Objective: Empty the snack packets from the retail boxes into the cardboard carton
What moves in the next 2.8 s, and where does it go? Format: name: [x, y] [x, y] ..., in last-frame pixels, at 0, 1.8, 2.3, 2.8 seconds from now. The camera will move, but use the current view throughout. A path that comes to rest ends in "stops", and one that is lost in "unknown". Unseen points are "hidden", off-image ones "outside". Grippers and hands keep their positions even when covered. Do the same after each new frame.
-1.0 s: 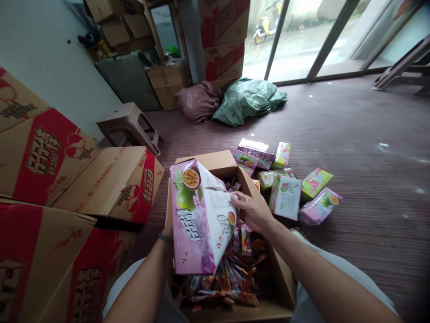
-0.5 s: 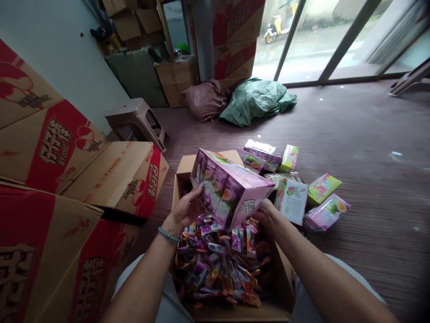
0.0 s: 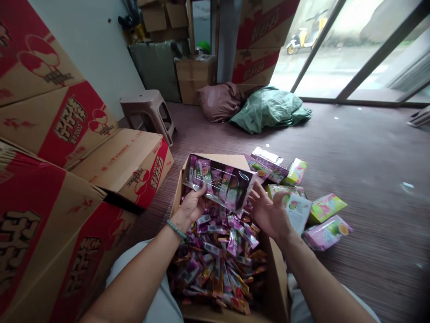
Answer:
purple passion-fruit snack box: [219, 182] hidden outside hidden

